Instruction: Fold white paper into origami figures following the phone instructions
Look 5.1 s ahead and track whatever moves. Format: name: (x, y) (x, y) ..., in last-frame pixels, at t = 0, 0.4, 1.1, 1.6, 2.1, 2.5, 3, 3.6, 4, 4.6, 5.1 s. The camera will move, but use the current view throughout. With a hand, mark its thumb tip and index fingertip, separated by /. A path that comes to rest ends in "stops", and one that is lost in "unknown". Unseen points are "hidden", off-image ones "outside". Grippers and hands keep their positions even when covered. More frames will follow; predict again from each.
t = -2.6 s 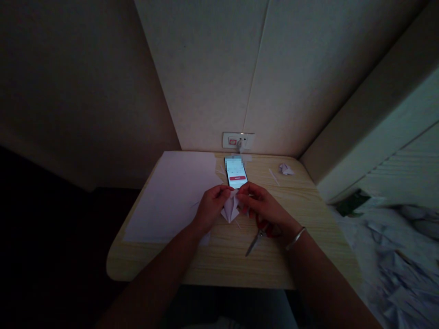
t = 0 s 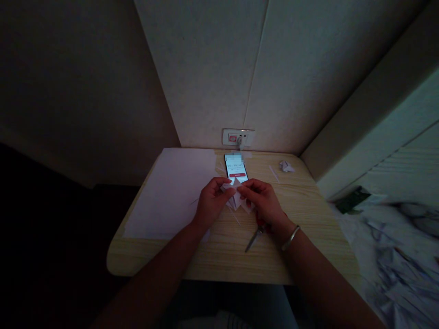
folded white origami figure: (234, 195) (232, 184) (233, 175) (232, 174) (232, 174) (233, 174) (233, 174) (235, 174) (238, 184) (240, 172) (234, 172)
left hand: (234, 190)/(229, 184) (230, 191)/(220, 174) (232, 189)/(229, 185) (231, 187)/(229, 184) (231, 186)/(222, 185) (231, 186)/(221, 188) (230, 185)/(220, 184) (233, 187)/(223, 182) (232, 189)/(229, 183) (227, 182)/(222, 178) (231, 184)/(227, 184)
right hand: (239, 188)/(239, 190) (239, 193)/(239, 188) (240, 192)/(240, 188) (239, 189)/(242, 188) (239, 187)/(245, 186) (240, 186)/(246, 185) (241, 185)/(247, 184) (241, 186)/(248, 181) (241, 188)/(247, 181) (241, 186)/(246, 179) (239, 188)/(245, 183)

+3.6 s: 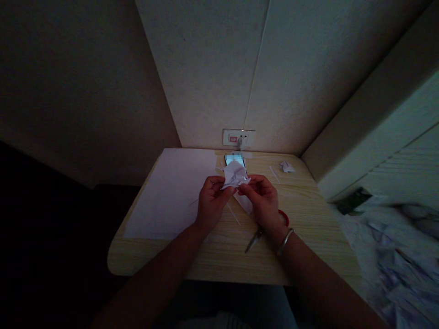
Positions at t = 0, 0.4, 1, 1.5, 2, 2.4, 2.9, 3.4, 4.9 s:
folded white origami figure: (235, 175) (238, 184) (240, 173) (235, 173) (234, 175) (233, 174) (232, 176) (237, 174) (233, 181)
left hand: (234, 187)/(224, 182) (232, 189)/(229, 183) (228, 183)/(222, 179) (231, 184)/(227, 185) (231, 184)/(223, 181) (234, 187)/(226, 183) (233, 187)/(227, 184) (234, 185)/(228, 180) (226, 182)/(229, 174)
right hand: (242, 186)/(248, 181) (241, 188)/(247, 182) (241, 186)/(247, 180) (239, 188)/(245, 184) (239, 186)/(242, 184) (241, 185)/(244, 183) (240, 186)/(242, 184) (243, 180)/(241, 188) (234, 198)/(228, 186)

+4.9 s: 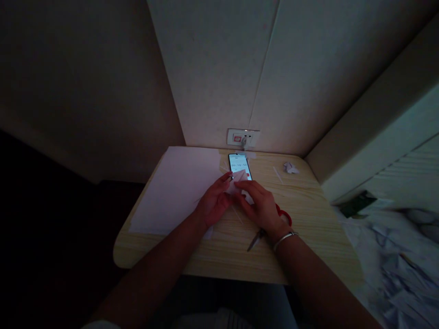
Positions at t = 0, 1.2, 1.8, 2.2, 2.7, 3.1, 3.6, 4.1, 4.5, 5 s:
folded white origami figure: (237, 180) (230, 177) (233, 177) (237, 177) (237, 173) (239, 173) (237, 174) (237, 174) (239, 176) (245, 173)
left hand: (230, 181)/(233, 172) (232, 182)/(228, 175) (235, 187)/(227, 172) (238, 189)/(234, 185) (236, 188)/(232, 184) (236, 190)/(233, 186) (235, 190)/(233, 188) (235, 187)/(228, 186) (234, 187)/(226, 185) (234, 183)/(233, 182)
right hand: (237, 196)/(232, 185) (236, 197)/(232, 191) (236, 196)/(234, 193) (241, 192)/(240, 189) (243, 190)/(238, 185) (242, 192)/(240, 188) (239, 190)/(242, 189) (237, 191)/(239, 190) (238, 188)/(246, 179) (243, 186)/(254, 170)

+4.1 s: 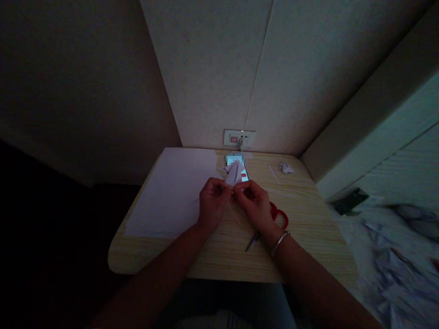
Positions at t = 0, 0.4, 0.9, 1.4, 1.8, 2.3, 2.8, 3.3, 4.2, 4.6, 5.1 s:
folded white origami figure: (234, 175) (236, 176) (242, 174) (237, 174) (236, 174) (233, 175) (233, 180) (233, 173) (234, 174) (248, 169) (270, 176)
left hand: (232, 188)/(225, 187) (232, 187)/(223, 186) (231, 184)/(231, 183) (232, 184)/(228, 184) (232, 182)/(229, 185) (230, 183)/(230, 184) (229, 184)/(227, 185) (230, 182)/(229, 184) (230, 183)/(229, 182) (233, 185)/(229, 175) (232, 184)/(230, 180)
right hand: (234, 191)/(236, 191) (235, 189)/(243, 180) (240, 187)/(250, 170) (240, 184)/(249, 173) (239, 184)/(248, 175) (238, 184)/(248, 176) (240, 187)/(253, 183) (239, 183)/(248, 176) (244, 179)/(243, 174) (255, 173)/(254, 178) unknown

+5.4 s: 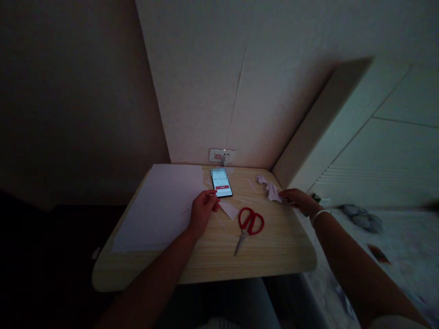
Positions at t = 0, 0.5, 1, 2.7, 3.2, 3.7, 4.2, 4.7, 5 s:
folded white origami figure: (259, 189) (274, 194) (274, 195) (274, 195) (275, 190) (273, 180) stops
small white paper sheet: hidden hidden hidden (161, 195) (170, 230) (170, 230) (223, 299) (224, 327) (214, 305)
left hand: (218, 194)/(217, 192) (217, 194)/(217, 193) (222, 201)/(224, 198) (160, 194)/(153, 191) (167, 226)/(160, 224) (165, 225)/(158, 222) (211, 297)/(202, 280) (197, 313)/(201, 281) (183, 316)/(189, 267)

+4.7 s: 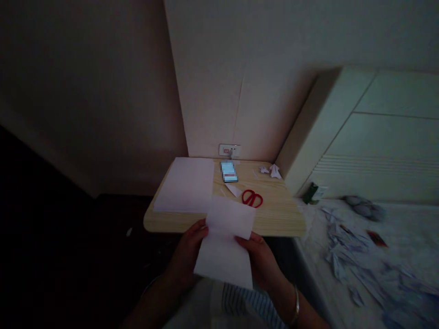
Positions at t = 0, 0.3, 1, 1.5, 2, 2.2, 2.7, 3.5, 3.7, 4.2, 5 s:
small white paper sheet: (226, 239) (220, 228) (223, 231) (226, 231) (227, 193) (225, 185) (225, 187) (225, 188) (224, 188) (227, 187) (225, 200)
left hand: (210, 226)/(212, 220) (203, 224)/(205, 212) (217, 225)/(217, 218) (218, 213)/(215, 204) (220, 180)/(219, 178) (220, 174)/(219, 171) (220, 175)/(220, 175) (219, 176)/(220, 175) (219, 175)/(219, 176) (220, 176)/(219, 178) (221, 177)/(223, 181)
right hand: (238, 238)/(233, 232) (239, 237)/(232, 228) (229, 229)/(225, 220) (232, 226)/(228, 218) (234, 182)/(231, 184) (232, 175)/(229, 176) (230, 178)/(231, 179) (235, 175)/(235, 183) (234, 176)/(234, 183) (238, 176)/(236, 179) (228, 184)/(230, 189)

